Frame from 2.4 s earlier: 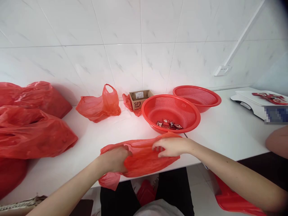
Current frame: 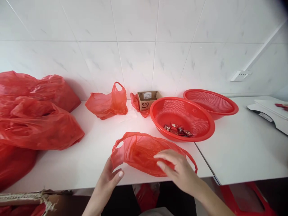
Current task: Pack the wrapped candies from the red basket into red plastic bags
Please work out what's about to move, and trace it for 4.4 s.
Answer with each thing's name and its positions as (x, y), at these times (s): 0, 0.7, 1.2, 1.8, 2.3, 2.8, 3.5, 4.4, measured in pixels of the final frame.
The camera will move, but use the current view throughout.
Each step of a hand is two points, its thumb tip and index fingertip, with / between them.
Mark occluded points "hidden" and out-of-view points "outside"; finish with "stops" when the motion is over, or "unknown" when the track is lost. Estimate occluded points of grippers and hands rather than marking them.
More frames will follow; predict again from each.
red plastic bag: (148, 155) (139, 151) (131, 152) (133, 153) (134, 153) (133, 160) (144, 157) (145, 158)
left hand: (122, 166)/(119, 152) (112, 164)/(118, 153) (104, 160)/(106, 160) (101, 158)/(93, 152) (102, 162)/(92, 153) unknown
right hand: (159, 166)/(154, 160) (137, 157)/(139, 171) (147, 155)/(144, 155) (166, 160)/(163, 157) (162, 165)/(160, 155) (142, 169)/(142, 152) (157, 157)/(153, 148) (177, 150)/(168, 143)

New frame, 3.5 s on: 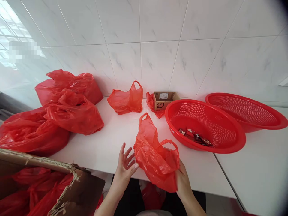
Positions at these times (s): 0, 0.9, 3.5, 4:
red plastic bag: (155, 156) (157, 157) (162, 158) (153, 159)
bunch of wrapped candies: (195, 137) (195, 137) (204, 111) (161, 156)
left hand: (136, 160)/(124, 144) (140, 137)/(135, 127) (132, 154)/(124, 139) (135, 157)/(128, 141)
right hand: (168, 159)/(165, 149) (192, 156)/(183, 147) (196, 118)/(198, 114) (157, 162)/(152, 155)

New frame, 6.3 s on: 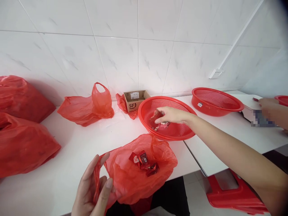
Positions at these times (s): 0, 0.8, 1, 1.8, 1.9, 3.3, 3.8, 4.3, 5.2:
red plastic bag: (137, 169) (135, 173) (135, 172) (134, 177) (136, 177) (131, 173) (131, 173) (132, 158) (120, 156)

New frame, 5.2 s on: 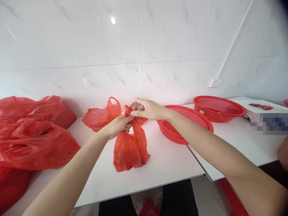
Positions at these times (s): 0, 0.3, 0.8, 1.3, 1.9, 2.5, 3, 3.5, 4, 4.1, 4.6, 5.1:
red plastic bag: (130, 147) (133, 146) (139, 145) (135, 144) (135, 158) (136, 154) (137, 153) (134, 150) (137, 156) (139, 156) (134, 147) (136, 161)
left hand: (138, 113)/(132, 122) (132, 116)/(138, 123) (133, 125)/(138, 121) (119, 166)/(123, 169) (126, 153)/(129, 150) (124, 153)/(127, 149) (120, 148)/(125, 158) (124, 142)/(126, 140) (131, 141)/(132, 149) (130, 141)/(134, 144) (133, 150)/(133, 150) (129, 150)/(132, 150)
right hand: (132, 115)/(129, 110) (140, 126)/(141, 126) (138, 127)/(133, 126) (147, 120)/(148, 123) (137, 138)/(136, 140) (142, 132)/(142, 137) (140, 129)/(142, 134) (135, 126)/(136, 129) (131, 134)/(130, 134) (134, 131)/(134, 131) (141, 145)/(142, 146) (135, 151)/(135, 150)

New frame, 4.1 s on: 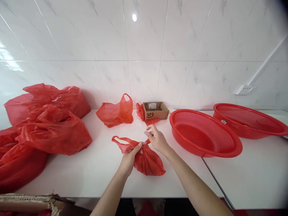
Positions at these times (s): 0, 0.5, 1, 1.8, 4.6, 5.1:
red plastic bag: (148, 161) (144, 150) (145, 166) (141, 168) hidden hidden
left hand: (141, 143)/(145, 147) (144, 153)/(143, 153) (139, 152)/(141, 153) (138, 151)/(139, 150) unknown
right hand: (145, 132)/(146, 132) (152, 149)/(153, 150) (145, 155)/(146, 153) (153, 159)/(151, 162) (190, 167)/(186, 160) (247, 130)/(259, 129)

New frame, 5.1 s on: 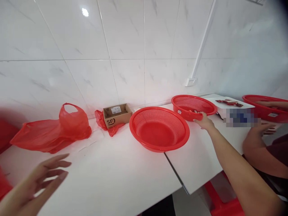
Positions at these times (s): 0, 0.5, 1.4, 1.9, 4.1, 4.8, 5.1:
red plastic basket: (194, 107) (207, 101) (136, 132) (148, 129) stops
spare red plastic bags: (54, 132) (54, 132) (54, 132) (59, 132) (72, 136) (47, 146) (47, 146)
red plastic bag: hidden hidden hidden hidden outside (64, 196) (88, 187)
right hand: (193, 117)/(200, 115) (206, 115)/(212, 115) (162, 149)/(165, 142) (147, 169)/(157, 155) (65, 132)/(69, 131) (90, 195)/(81, 194) (93, 195)/(88, 202)

